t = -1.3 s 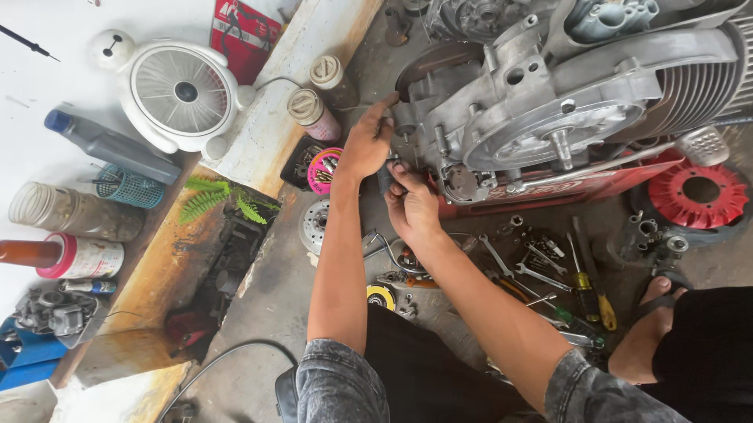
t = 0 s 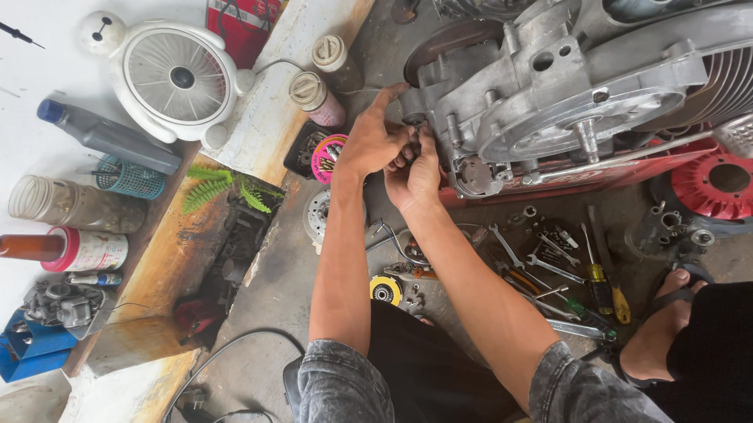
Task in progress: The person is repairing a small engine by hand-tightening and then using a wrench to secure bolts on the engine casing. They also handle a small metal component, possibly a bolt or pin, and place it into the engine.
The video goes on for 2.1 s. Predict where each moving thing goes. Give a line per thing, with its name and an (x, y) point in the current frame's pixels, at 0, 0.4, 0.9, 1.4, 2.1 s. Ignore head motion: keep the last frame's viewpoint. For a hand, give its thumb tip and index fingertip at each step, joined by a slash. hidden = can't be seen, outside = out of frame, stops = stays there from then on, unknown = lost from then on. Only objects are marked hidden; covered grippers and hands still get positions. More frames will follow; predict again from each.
left hand: (414, 139)/(410, 89) (414, 140)/(411, 89) (407, 134)/(407, 88) (407, 128)/(408, 86) (393, 125)/(407, 87)
right hand: (421, 128)/(414, 149) (422, 127)/(412, 144) (420, 131)/(411, 145) (411, 145)/(410, 148) (413, 138)/(411, 138)

